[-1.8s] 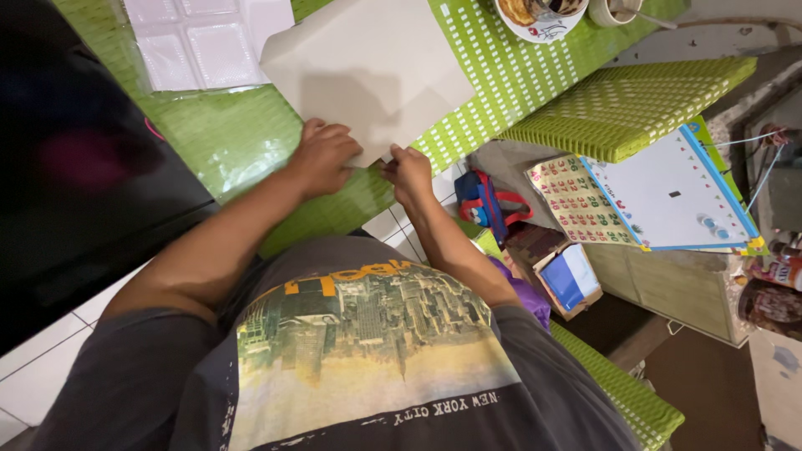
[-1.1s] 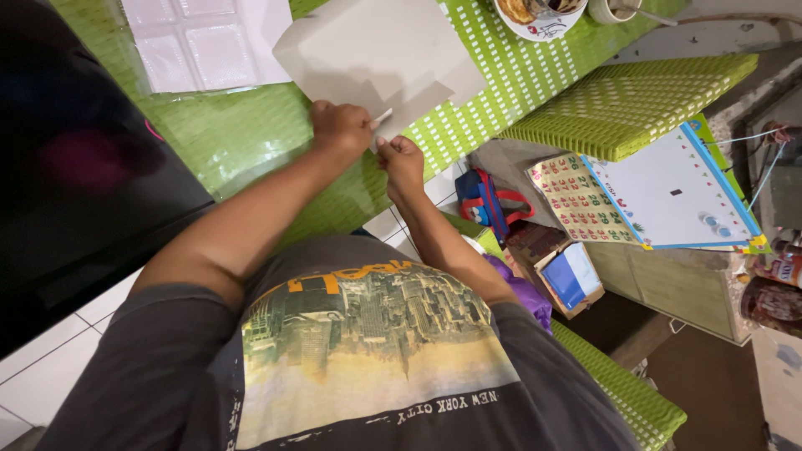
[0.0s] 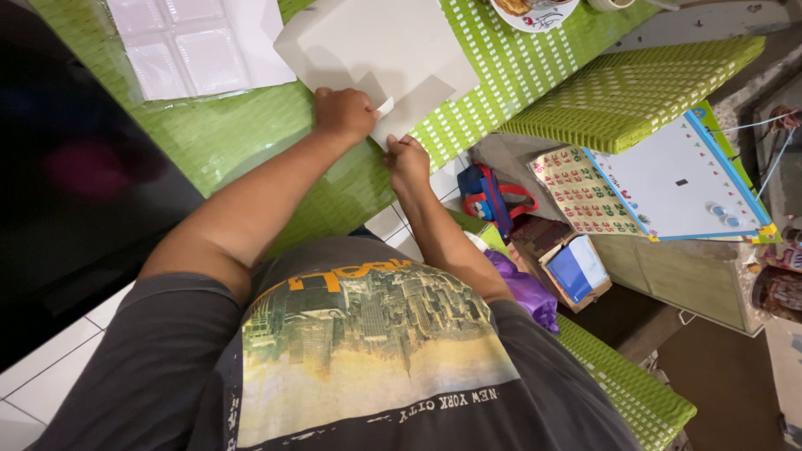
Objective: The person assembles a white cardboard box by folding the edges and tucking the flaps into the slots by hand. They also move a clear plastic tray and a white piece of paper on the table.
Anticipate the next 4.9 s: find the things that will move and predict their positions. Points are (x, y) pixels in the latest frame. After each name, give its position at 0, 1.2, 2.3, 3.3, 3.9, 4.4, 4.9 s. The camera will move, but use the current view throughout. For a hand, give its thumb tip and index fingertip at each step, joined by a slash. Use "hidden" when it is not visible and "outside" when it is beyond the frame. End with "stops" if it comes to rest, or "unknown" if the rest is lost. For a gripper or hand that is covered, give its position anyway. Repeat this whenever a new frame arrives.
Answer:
white cardboard box: (376, 60) (377, 55) (381, 53) (383, 55) (382, 50) (374, 59) (352, 65)
left hand: (378, 113)/(368, 117) (378, 113)/(366, 115) (381, 115)/(369, 116) (382, 115)/(372, 116) (386, 119)/(379, 117) (379, 137)/(364, 134) (396, 114)/(395, 115)
right hand: (388, 136)/(396, 141) (391, 127)/(389, 130) (386, 117)/(388, 127) (382, 116)/(389, 132) (388, 122)/(391, 126) (435, 123)/(420, 138) (443, 102)/(444, 102)

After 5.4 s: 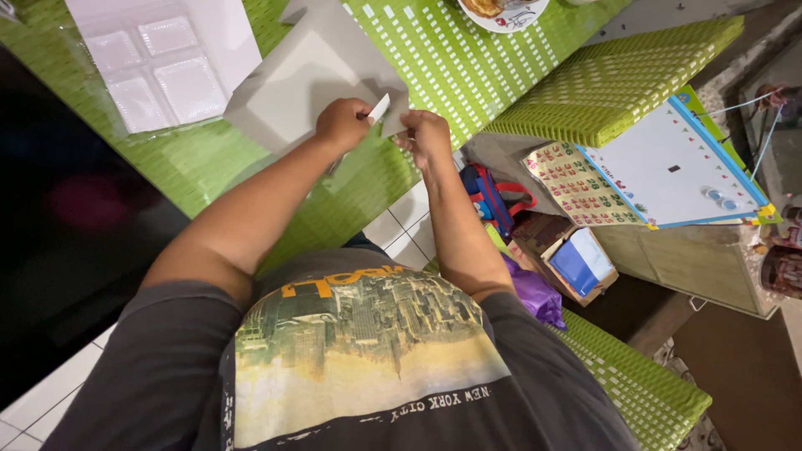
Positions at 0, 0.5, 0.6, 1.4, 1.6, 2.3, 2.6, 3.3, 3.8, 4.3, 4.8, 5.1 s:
white cardboard box: (316, 81) (310, 83) (310, 82) (294, 142) (287, 158) (289, 185) (286, 190) (290, 187) stops
left hand: (372, 120)/(371, 118) (368, 121)/(366, 116) (368, 119)/(366, 116) (382, 142)/(366, 144) (380, 119)/(351, 110) (336, 164)/(329, 138) (334, 159)/(322, 136) (345, 161)/(346, 162) (353, 167)/(347, 162) (353, 169)/(348, 164) stops
right hand: (405, 116)/(404, 116) (393, 119)/(393, 118) (393, 118)/(393, 117) (385, 111)/(385, 109) (376, 132)/(376, 138) (358, 171)/(355, 171) (356, 165)/(355, 171) (354, 161)/(353, 168) (359, 161)/(359, 167) (358, 161)/(361, 170) (359, 164)/(365, 173) (362, 165)/(368, 175)

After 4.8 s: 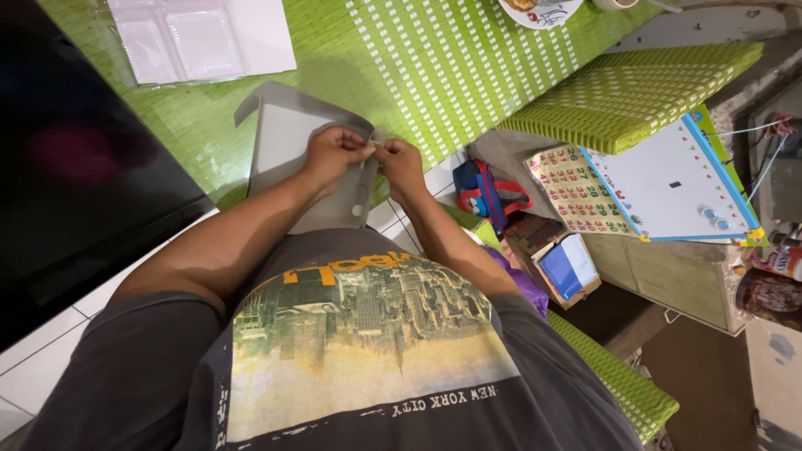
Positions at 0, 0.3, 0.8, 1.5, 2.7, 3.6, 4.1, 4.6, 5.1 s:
white cardboard box: (303, 158) (305, 158) (307, 156) (305, 151) (300, 122) (299, 126) stops

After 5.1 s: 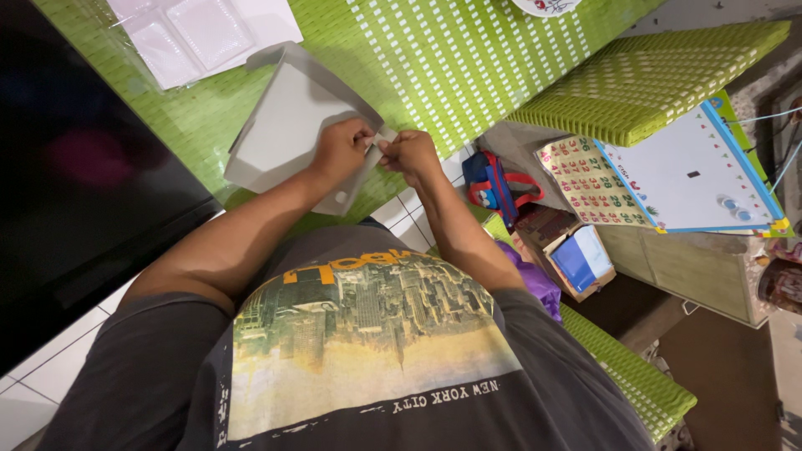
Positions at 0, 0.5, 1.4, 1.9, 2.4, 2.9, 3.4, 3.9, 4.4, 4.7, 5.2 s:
white cardboard box: (303, 128) (307, 145) (294, 127) (286, 104) (285, 99) (308, 72) (307, 72) (307, 72) (354, 74) (369, 68) (367, 59)
left hand: (367, 137)/(370, 133) (371, 139)/(372, 137) (365, 140)/(369, 133) (356, 148)/(355, 145) (353, 148)/(358, 141) (288, 165)/(289, 131) (278, 144)/(277, 144) (292, 145)/(291, 147) (270, 87)/(246, 72) (315, 63)/(283, 56) (272, 8)/outside
right hand: (381, 142)/(393, 150) (381, 144)/(389, 150) (383, 128)/(376, 145) (371, 149)/(366, 129) (365, 139)/(368, 134) (355, 142)/(342, 129) (302, 141)/(300, 141) (305, 142)/(302, 150) (411, 127)/(403, 126) (348, 94)/(351, 84) (330, 107)/(323, 81)

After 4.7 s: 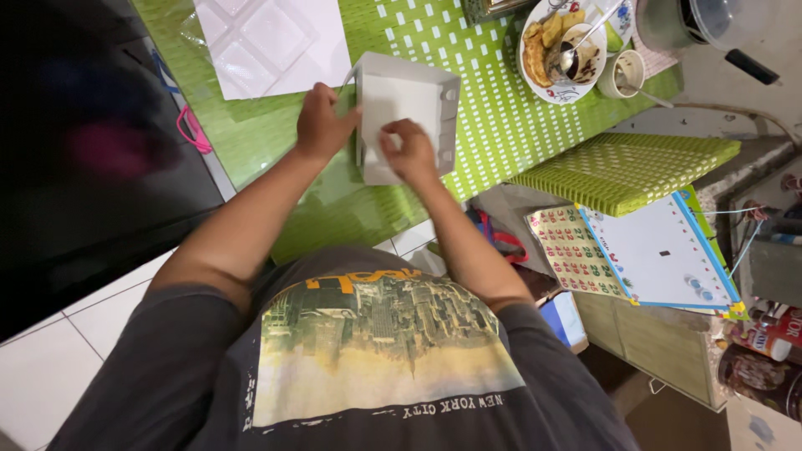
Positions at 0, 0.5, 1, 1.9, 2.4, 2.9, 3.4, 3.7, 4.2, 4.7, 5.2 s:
white cardboard box: (405, 119) (401, 112) (391, 112) (402, 101) (350, 127) (337, 128) (339, 138) (330, 131) stops
left hand: (359, 109)/(333, 100) (328, 61)/(332, 47) (340, 69)/(339, 75) (370, 164)/(370, 167) (426, 153)/(407, 126) (390, 145)/(387, 145) (374, 149)/(377, 144) (381, 147)/(381, 148) stops
right hand: (383, 138)/(386, 130) (362, 147)/(358, 125) (365, 167)/(353, 153) (425, 165)/(413, 157) (406, 173)/(412, 162) (404, 162)/(404, 173) (405, 159)/(405, 170) (399, 158)/(400, 162) (401, 154)/(398, 159) stops

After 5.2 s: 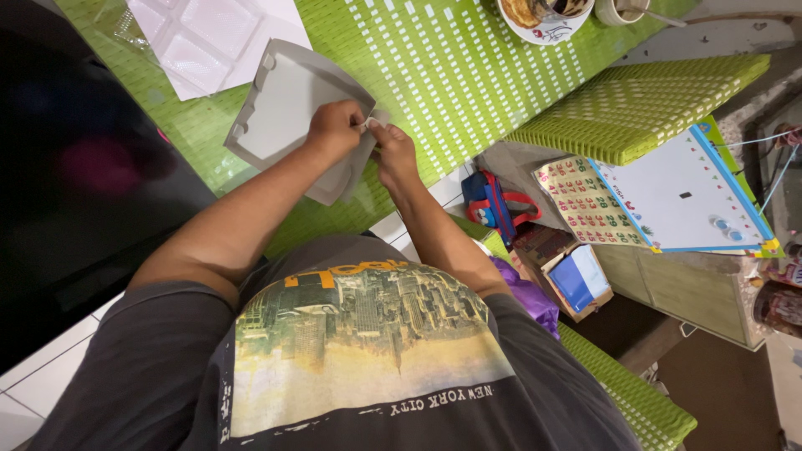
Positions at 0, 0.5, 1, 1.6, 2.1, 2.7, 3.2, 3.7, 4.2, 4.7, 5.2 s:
white cardboard box: (302, 116) (302, 119) (308, 116) (307, 121) (308, 132) (298, 140) (300, 136) (301, 134) (311, 102) (326, 85) (328, 77)
left hand: (361, 128)/(358, 124) (365, 128)/(361, 125) (370, 130)/(372, 126) (369, 125)/(367, 118) (367, 133)/(369, 126) (366, 138)/(360, 137) (359, 147)/(362, 148) (364, 144)/(362, 145) (339, 137)/(332, 130) (323, 179)/(321, 158) (329, 159)/(332, 155)
right hand: (373, 123)/(371, 129) (375, 126)/(375, 135) (380, 127)/(388, 138) (382, 130)/(382, 135) (381, 130)/(379, 136) (382, 144)/(371, 127) (374, 151)/(373, 148) (370, 149)/(370, 153) (377, 150)/(369, 148) (398, 119)/(390, 111) (356, 140)/(354, 147)

